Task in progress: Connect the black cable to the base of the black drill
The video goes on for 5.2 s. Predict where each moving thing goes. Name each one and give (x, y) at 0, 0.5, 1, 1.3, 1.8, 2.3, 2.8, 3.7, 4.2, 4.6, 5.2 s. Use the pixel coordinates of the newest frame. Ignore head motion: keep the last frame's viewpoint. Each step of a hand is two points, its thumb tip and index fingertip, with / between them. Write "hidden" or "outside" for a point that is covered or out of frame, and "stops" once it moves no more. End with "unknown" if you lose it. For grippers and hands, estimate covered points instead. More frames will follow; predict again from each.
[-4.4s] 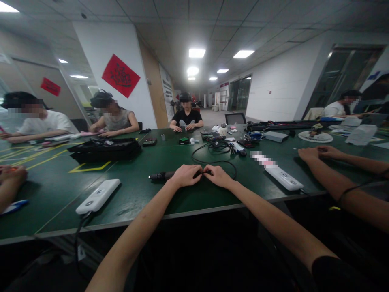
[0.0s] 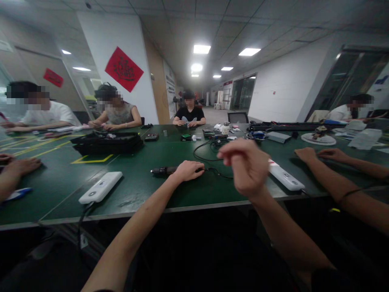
black power cable: (210, 160) (219, 159) stops

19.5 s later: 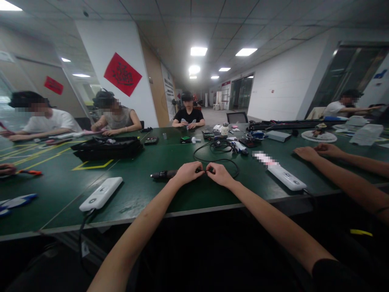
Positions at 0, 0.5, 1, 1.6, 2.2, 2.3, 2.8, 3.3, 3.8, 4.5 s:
black electric drill: (172, 174) (172, 174) (155, 167) (149, 169) (164, 170) (162, 170) (168, 169) (174, 170) stops
black power cable: (219, 160) (219, 160) (204, 157) (205, 152) (209, 157) (209, 157) (211, 158) (217, 159) stops
left hand: (203, 172)/(203, 169) (204, 175)/(204, 172) (182, 158)/(184, 157) (192, 167)/(192, 163) (193, 163)/(194, 162) (188, 162)/(188, 160) (194, 171)/(195, 167) (201, 172)/(201, 171) (202, 171)/(202, 170) (204, 172)/(205, 170)
right hand: (208, 172)/(207, 171) (207, 172)/(206, 171) (207, 172)/(204, 166) (207, 175)/(203, 168) (207, 170)/(205, 169) (207, 171)/(205, 169) (214, 165)/(211, 165) (209, 171)/(207, 170) stops

